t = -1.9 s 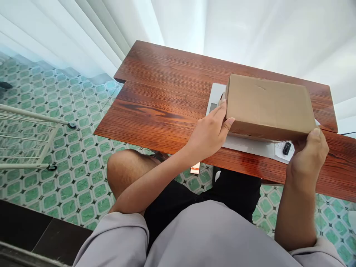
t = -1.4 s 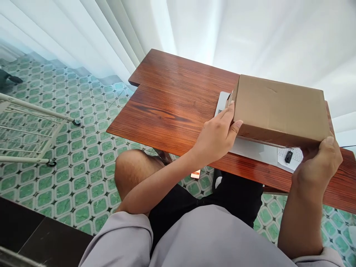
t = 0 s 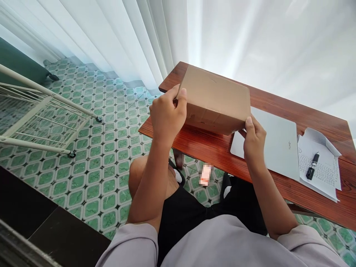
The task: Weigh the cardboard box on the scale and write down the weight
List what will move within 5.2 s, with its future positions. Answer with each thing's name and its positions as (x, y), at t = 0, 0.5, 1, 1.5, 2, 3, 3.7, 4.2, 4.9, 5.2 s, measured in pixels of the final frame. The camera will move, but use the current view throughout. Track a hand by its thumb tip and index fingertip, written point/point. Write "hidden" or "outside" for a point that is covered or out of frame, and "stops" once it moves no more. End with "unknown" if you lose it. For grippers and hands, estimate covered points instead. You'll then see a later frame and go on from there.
brown cardboard box: (215, 100) (210, 105) (207, 110) (206, 110) (200, 109) stops
black pen: (313, 165) (313, 165) (313, 165) (313, 165) (313, 165) (313, 165) (309, 164) outside (350, 191) (349, 189)
left hand: (185, 88)/(187, 92) (182, 95)/(184, 103) (184, 104)/(176, 110) (183, 105)/(175, 108) (236, 109)/(236, 94) (292, 201)/(298, 198) (322, 209)/(321, 204) (318, 207)/(320, 203) (315, 208)/(319, 200) (316, 208)/(317, 200)
right hand: (249, 117)/(242, 108) (242, 119)/(236, 112) (235, 122)/(233, 111) (233, 123)/(231, 112) (261, 130)/(248, 124) (318, 174)/(312, 167) (318, 165)/(306, 161) outside/(332, 166) (320, 170)/(321, 180) (320, 171)/(322, 181)

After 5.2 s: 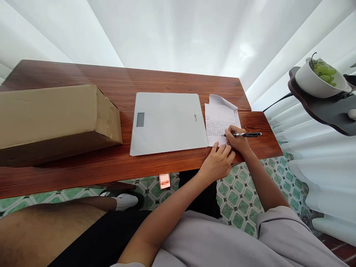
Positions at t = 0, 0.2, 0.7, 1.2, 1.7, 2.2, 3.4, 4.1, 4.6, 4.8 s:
black pen: (243, 135) (244, 134) (244, 134) (244, 134) (244, 134) (244, 135) (226, 124) (222, 126) (219, 127) (216, 127)
left hand: (230, 162)/(231, 154) (230, 162)/(231, 154) (230, 162)/(231, 155) (230, 162)/(231, 155) (230, 162)/(231, 155) (230, 162)/(231, 155) (231, 162)/(231, 156) (201, 174)/(206, 164) (152, 168)/(159, 164) (133, 169)/(144, 166)
right hand: (225, 130)/(229, 137) (225, 130)/(230, 137) (226, 129)/(230, 137) (226, 129)/(230, 136) (224, 129)/(229, 136) (226, 129)/(229, 136) (235, 125)/(235, 121) (239, 126)/(237, 125) (238, 128)/(236, 128) (236, 129)/(236, 129)

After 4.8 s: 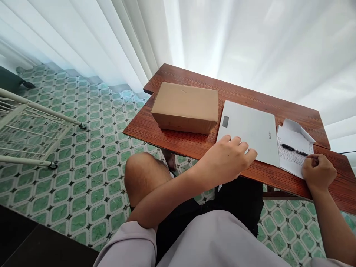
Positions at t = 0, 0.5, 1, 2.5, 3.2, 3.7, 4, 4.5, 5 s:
brown cardboard box: (186, 108) (186, 108) (186, 108) (187, 105) (196, 95) (223, 91) (242, 93) (281, 109) (280, 122)
left hand: (240, 157)/(243, 157) (227, 145)/(232, 144) (198, 118)/(205, 113) (175, 107)/(167, 93) (179, 102)/(169, 83) (195, 100)/(198, 78) (209, 102)/(214, 78) (241, 120)/(253, 96) (247, 127)/(254, 108)
right hand: (306, 161)/(307, 161) (311, 153)/(310, 151) (286, 127)/(283, 125) (208, 125)/(207, 103) (220, 123)/(223, 98) (245, 124)/(255, 99) (262, 125)/(276, 102) (296, 141)/(316, 121) (295, 147)/(306, 131)

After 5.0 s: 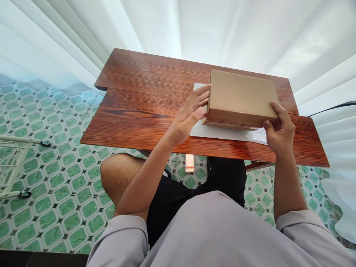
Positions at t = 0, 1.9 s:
brown cardboard box: (242, 99) (234, 100)
left hand: (204, 111)/(211, 88) (222, 152)/(219, 158)

